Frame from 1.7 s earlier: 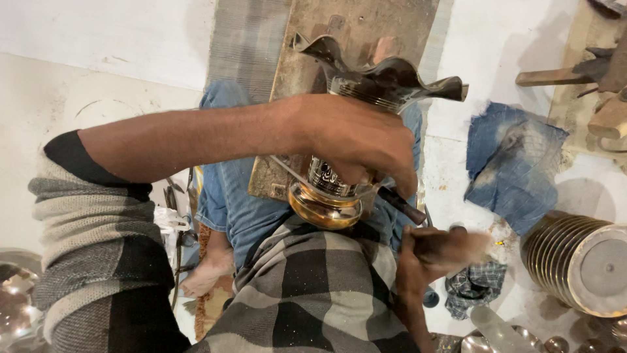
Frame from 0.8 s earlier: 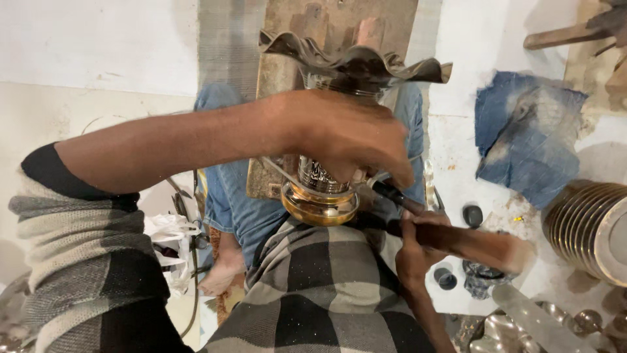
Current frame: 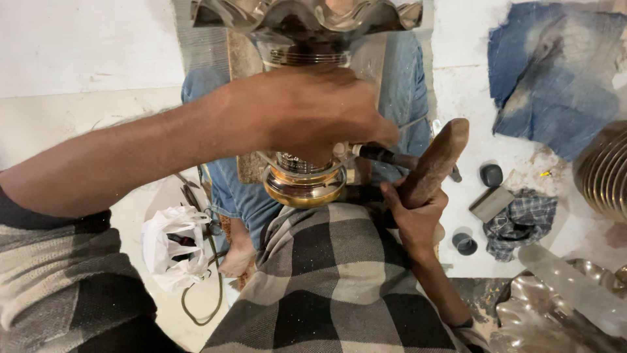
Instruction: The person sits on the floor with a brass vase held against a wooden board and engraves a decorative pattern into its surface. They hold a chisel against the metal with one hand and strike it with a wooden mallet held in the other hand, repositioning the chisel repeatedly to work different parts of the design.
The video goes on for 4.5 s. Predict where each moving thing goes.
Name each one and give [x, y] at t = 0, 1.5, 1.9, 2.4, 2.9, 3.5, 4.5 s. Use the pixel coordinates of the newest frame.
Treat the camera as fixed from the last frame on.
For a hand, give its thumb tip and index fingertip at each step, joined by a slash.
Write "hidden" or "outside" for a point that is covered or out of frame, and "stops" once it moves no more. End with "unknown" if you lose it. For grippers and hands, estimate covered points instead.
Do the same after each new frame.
wooden mallet stick: [433, 165] [389, 169] [461, 204] [392, 180] [392, 172] [384, 175] [482, 80]
dark-handled engraving chisel: [382, 155] [345, 154] [342, 154] [341, 153] [342, 155] [346, 158] [297, 116]
engraved brass vase with wavy rim: [306, 103] [292, 103] [291, 104] [289, 105] [289, 105] [293, 106] [322, 106]
left hand: [328, 133]/[377, 139] [293, 136]/[358, 139] [289, 134]/[357, 132] [287, 139]/[355, 136] [290, 137]/[355, 139] [308, 132]/[358, 144] [306, 122]/[298, 106]
right hand: [384, 187]/[397, 190] [376, 186]/[391, 191] [387, 183]/[405, 185] [367, 187]/[374, 183] [367, 189]/[371, 186] [366, 188]/[379, 183] [412, 174]/[432, 153]

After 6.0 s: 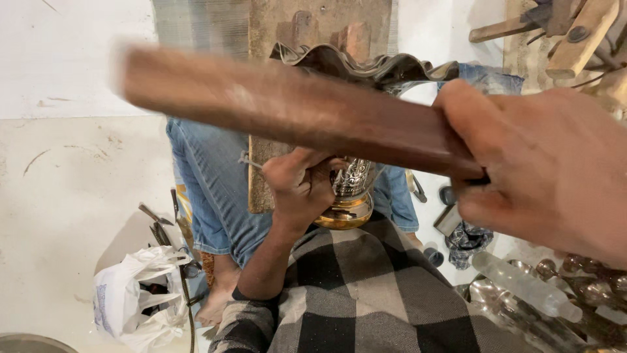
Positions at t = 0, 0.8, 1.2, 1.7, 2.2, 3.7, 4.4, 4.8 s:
wooden mallet stick: [304, 112] [358, 115] [357, 102] [419, 58] [477, 50] [386, 50] [354, 108] [364, 96]
dark-handled engraving chisel: hidden hidden [358, 144] [374, 135] [366, 128] [353, 131] [354, 144] [357, 138]
left hand: [333, 152]/[339, 143] [332, 151]/[345, 138] [334, 152]/[348, 135] [346, 141]/[363, 123] [348, 145]/[356, 125] [332, 139]/[344, 116] [343, 140]/[348, 125] [339, 142]/[351, 121]
right hand: [479, 181]/[472, 138] [492, 172]/[485, 137] [493, 172]/[485, 131] [495, 170]/[504, 122] [475, 135]/[490, 84] [448, 162]/[464, 122] [489, 171]/[491, 138] [490, 172]/[490, 130]

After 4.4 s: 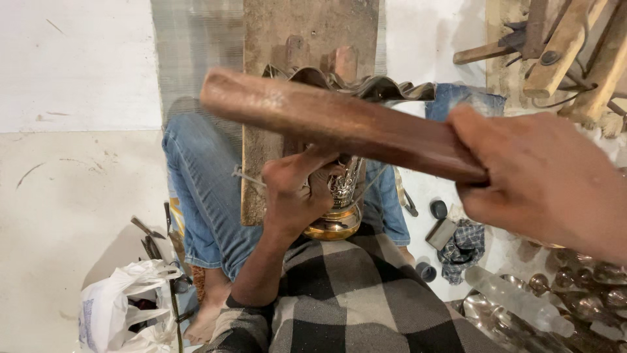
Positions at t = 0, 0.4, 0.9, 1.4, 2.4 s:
wooden mallet stick: [345, 125] [353, 113] [341, 107] [357, 85] [358, 116]
dark-handled engraving chisel: [344, 159] [347, 153] [350, 155] [358, 150] [350, 152]
left hand: [334, 154]/[338, 141] [330, 156]/[341, 136] [330, 158]/[346, 141] [321, 159]/[350, 137] [318, 165]/[347, 137]
right hand: [474, 185]/[474, 154] [474, 186]/[472, 146] [481, 178]/[476, 147] [451, 173]/[459, 139] [459, 178]/[460, 142]

